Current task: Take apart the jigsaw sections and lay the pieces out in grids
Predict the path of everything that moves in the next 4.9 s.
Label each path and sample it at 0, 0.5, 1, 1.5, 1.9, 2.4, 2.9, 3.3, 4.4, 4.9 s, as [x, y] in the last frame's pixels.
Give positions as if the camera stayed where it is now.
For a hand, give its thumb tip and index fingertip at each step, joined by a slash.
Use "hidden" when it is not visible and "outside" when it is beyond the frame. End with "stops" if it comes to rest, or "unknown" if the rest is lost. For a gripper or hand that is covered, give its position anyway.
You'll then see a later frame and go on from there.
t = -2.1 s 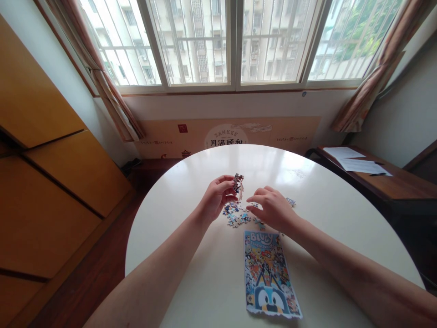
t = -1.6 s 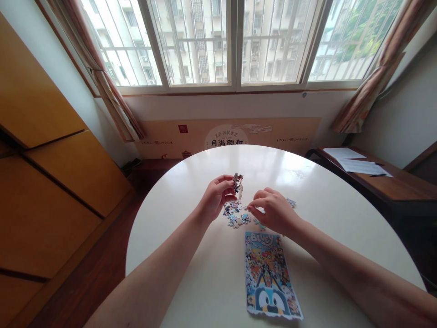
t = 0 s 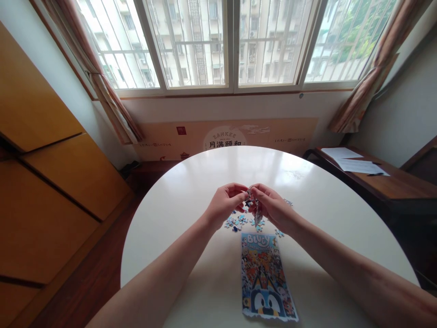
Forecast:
jigsaw piece: hidden hidden hidden hidden [247, 195] [241, 194] [226, 203] hidden hidden hidden
left hand: [252, 194]/[250, 193] [250, 191]/[245, 190] [253, 198]/[248, 196] [242, 197]/[243, 200] [250, 196]/[248, 202] [243, 194]/[242, 199] [229, 201]/[227, 203] [232, 219]/[237, 220] [236, 210]/[235, 215] [251, 200]/[248, 203]
right hand: [251, 189]/[249, 195] [247, 191]/[249, 199] [249, 191]/[251, 199] [251, 191]/[254, 200] [249, 193]/[253, 200] [253, 189]/[257, 197] [251, 192]/[256, 199] [250, 194]/[256, 201] [251, 194]/[256, 201] [249, 195]/[253, 204]

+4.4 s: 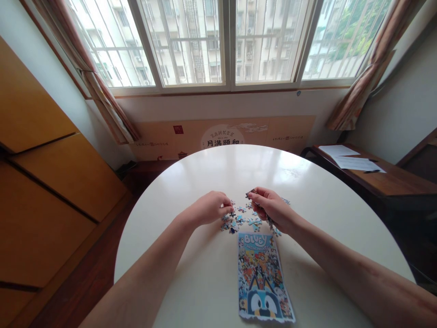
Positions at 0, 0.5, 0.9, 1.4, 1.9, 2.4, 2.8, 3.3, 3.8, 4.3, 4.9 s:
left hand: [233, 210]/[232, 215] [247, 200]/[244, 203] [241, 200]/[240, 204] [238, 195]/[238, 201] [234, 216]/[237, 214] [231, 213]/[234, 214] [233, 206]/[236, 207] [233, 205]/[237, 205] [233, 197]/[235, 196] [238, 209]/[238, 211] [242, 199]/[240, 202]
right hand: [247, 194]/[252, 200] [245, 195]/[250, 204] [245, 196]/[249, 203] [256, 199]/[246, 191] [253, 204]/[243, 193] [250, 202]/[244, 193] [251, 202]/[245, 192] [252, 201]/[245, 191] [252, 199]/[246, 190] [249, 202]/[248, 196] [248, 204]/[246, 197]

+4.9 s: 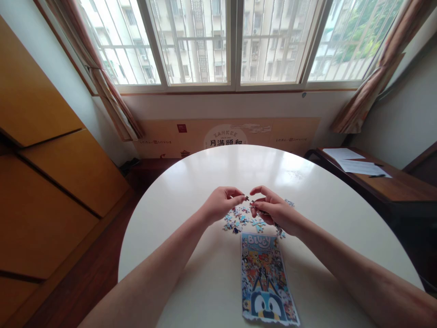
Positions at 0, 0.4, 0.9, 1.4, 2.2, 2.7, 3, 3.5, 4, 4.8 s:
large jigsaw section: [259, 210] [261, 215] [263, 213] [266, 209] [264, 207] [270, 206] [268, 208] [274, 209] [272, 211] [267, 207]
jigsaw piece: [246, 198] [230, 203] hidden hidden hidden hidden hidden hidden hidden hidden
jigsaw piece: hidden hidden hidden hidden [255, 208] [239, 201] hidden hidden hidden hidden
left hand: [246, 199]/[244, 202] [233, 203]/[226, 210] [227, 201]/[220, 208] [258, 202]/[254, 214] [254, 208]/[249, 209] [239, 200]/[239, 201] [257, 203]/[256, 208] [242, 207]/[238, 208] [274, 222]/[273, 224] [272, 218]/[270, 216]
right hand: [253, 204]/[250, 197] [251, 210]/[247, 202] [256, 207]/[253, 198] [264, 204]/[253, 179] [263, 203]/[253, 179] [265, 187]/[259, 172] [266, 182]/[260, 168] [273, 179]/[264, 173] [271, 181]/[261, 180] [269, 184]/[261, 183]

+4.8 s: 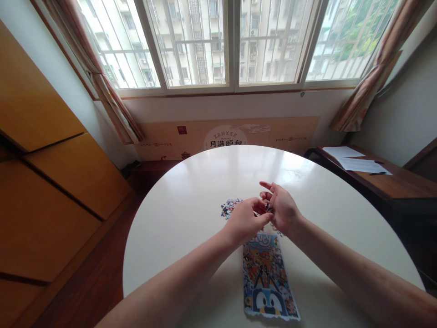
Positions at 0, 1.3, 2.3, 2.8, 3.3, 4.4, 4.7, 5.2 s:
large jigsaw section: [267, 206] [247, 196] stops
left hand: [272, 217]/[270, 215] [246, 196]/[245, 195] stops
right hand: [269, 183]/[261, 183] [258, 193]/[254, 191] [251, 199]/[250, 184] [251, 202]/[249, 180] [250, 200]/[250, 179] [250, 199]/[250, 182] [250, 199]/[250, 178] [251, 200]/[252, 175]

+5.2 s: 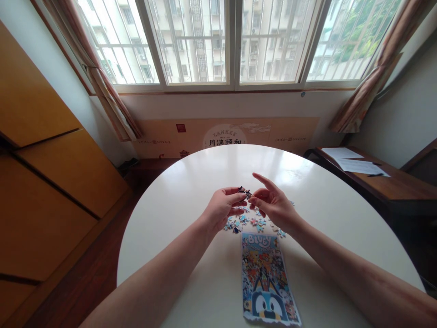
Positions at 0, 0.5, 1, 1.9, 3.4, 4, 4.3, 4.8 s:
large jigsaw section: [245, 193] [244, 196] [238, 193] [247, 199] [249, 198] [245, 199] [227, 190] hidden
left hand: [249, 195]/[246, 193] [249, 197]/[249, 200] [243, 193]/[242, 195] [249, 201]/[249, 199] [254, 202]/[247, 199] [249, 199]/[244, 197] [232, 190]/[231, 190] [238, 204]/[239, 208]
right hand: [251, 200]/[253, 174] [251, 203]/[253, 175] [255, 202]/[254, 197] [253, 197]/[253, 201] [252, 194]/[252, 201] [254, 194]/[254, 200] [259, 199]/[260, 202] [271, 196]/[268, 195]

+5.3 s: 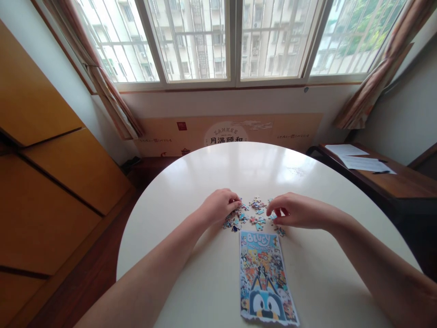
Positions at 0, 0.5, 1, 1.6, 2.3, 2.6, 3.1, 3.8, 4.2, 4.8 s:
small jigsaw section: [282, 205] [282, 205] [282, 205] [282, 205] [282, 205] [282, 205] [288, 203] [286, 199] [264, 200] [257, 201]
left hand: [240, 203]/[241, 206] [233, 192]/[232, 193] [231, 187]/[232, 190] [249, 209]/[254, 209] [243, 200]/[247, 200] [243, 201]/[248, 201] [244, 201]/[249, 201] [245, 201]/[251, 201] [257, 205]/[259, 196] [247, 192]/[248, 192]
right hand: [279, 221]/[269, 220] [276, 224]/[268, 227] [263, 214]/[263, 216] [259, 198]/[256, 194] [269, 191]/[265, 193] [291, 204]/[286, 197] [288, 206]/[285, 200] [285, 203]/[286, 199] [264, 204]/[267, 200] [258, 202]/[262, 198]

